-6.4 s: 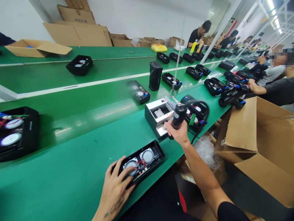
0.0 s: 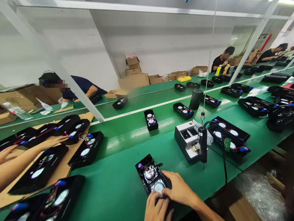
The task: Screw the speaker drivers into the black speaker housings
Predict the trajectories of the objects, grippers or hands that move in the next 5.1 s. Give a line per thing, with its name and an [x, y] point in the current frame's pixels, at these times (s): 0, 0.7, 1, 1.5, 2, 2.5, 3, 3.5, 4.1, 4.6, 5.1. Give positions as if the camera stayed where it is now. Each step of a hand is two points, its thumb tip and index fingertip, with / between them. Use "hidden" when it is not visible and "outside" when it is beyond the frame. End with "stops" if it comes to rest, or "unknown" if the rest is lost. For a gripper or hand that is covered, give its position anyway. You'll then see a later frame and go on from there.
black electric screwdriver: [203, 144] [203, 144] [203, 144] [203, 144] [203, 144] [203, 144] [203, 144] [204, 140] [205, 145] [212, 133] [222, 168]
black speaker housing with two drivers: [153, 178] [172, 185] [172, 185] [175, 185] [176, 186] [175, 182] [174, 174] [176, 185] [174, 182] stops
left hand: [167, 204]/[170, 199] [161, 202]/[166, 200] [166, 202]/[167, 199] [170, 203]/[170, 195] [171, 203]/[173, 196] [172, 197]/[173, 191] [171, 188]/[167, 186] [171, 201]/[171, 199] [169, 194]/[170, 197] stops
right hand: [166, 191]/[159, 173] [163, 175]/[166, 176] [173, 169]/[172, 172] [175, 198]/[175, 201] [181, 203]/[178, 203] [177, 195]/[174, 194] [172, 185]/[166, 178] [203, 150]/[208, 142] [195, 151]/[200, 149] [197, 134]/[203, 132] [200, 167]/[206, 156]

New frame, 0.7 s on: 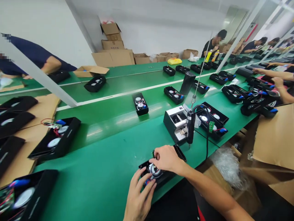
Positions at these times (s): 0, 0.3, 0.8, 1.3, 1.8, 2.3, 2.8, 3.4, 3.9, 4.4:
black electric screwdriver: [191, 127] [191, 127] [191, 127] [191, 127] [191, 127] [191, 127] [193, 124] [193, 129] [202, 118] [210, 149]
black speaker housing with two drivers: [161, 167] [160, 167] [163, 166] [164, 167] [163, 163] [162, 157] [164, 166] [162, 164] stops
left hand: [150, 183]/[155, 181] [154, 182]/[156, 180] [158, 182]/[159, 176] [159, 181]/[161, 176] [160, 176]/[161, 172] [159, 169]/[155, 168] [159, 180]/[159, 178] [158, 175]/[158, 177] stops
right hand: [151, 159]/[155, 160] [162, 153]/[160, 156] [163, 177]/[163, 180] [169, 180]/[165, 181] [165, 174]/[162, 174] [160, 167]/[154, 162] [191, 134]/[196, 126] [184, 135]/[188, 133] [187, 119]/[193, 116] [190, 150]/[195, 139]

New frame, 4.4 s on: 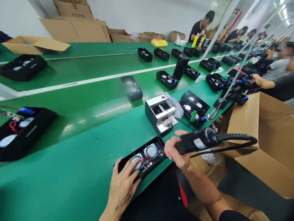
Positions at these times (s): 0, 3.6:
left hand: [136, 172]/[139, 173] [142, 169]/[144, 166]

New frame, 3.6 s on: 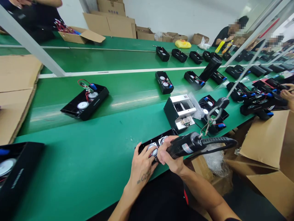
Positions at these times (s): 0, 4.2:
black speaker housing with two drivers: [156, 147] [152, 82]
black speaker housing with two drivers: [86, 101] [111, 92]
left hand: [156, 157]/[159, 155] [103, 101]/[106, 104]

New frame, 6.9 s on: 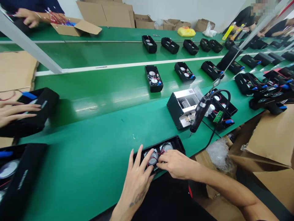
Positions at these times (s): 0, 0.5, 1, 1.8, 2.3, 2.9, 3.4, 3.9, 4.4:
black electric screwdriver: [199, 114] [199, 114] [199, 114] [199, 114] [199, 114] [199, 114] [206, 122] [212, 129] [221, 140]
black speaker housing with two drivers: [160, 155] [159, 155] [159, 155] [160, 145] [159, 145] [159, 153] [158, 154] [156, 148] [157, 147]
left hand: [148, 168]/[155, 163] [150, 168]/[154, 163] [151, 169]/[157, 163] [153, 162]/[152, 157] [155, 159]/[147, 158] [154, 166]/[152, 163] [152, 169]/[151, 168] [151, 161]/[151, 161] [153, 159]/[153, 159]
right hand: [164, 167]/[159, 167] [163, 166]/[160, 168] [160, 166]/[159, 166] [158, 156]/[154, 157] [156, 159]/[151, 154] [171, 144]/[169, 137] [195, 123]/[199, 120] unknown

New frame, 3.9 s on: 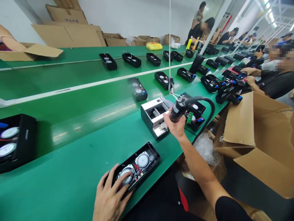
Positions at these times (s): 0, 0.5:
black electric screwdriver: [177, 136] [178, 148]

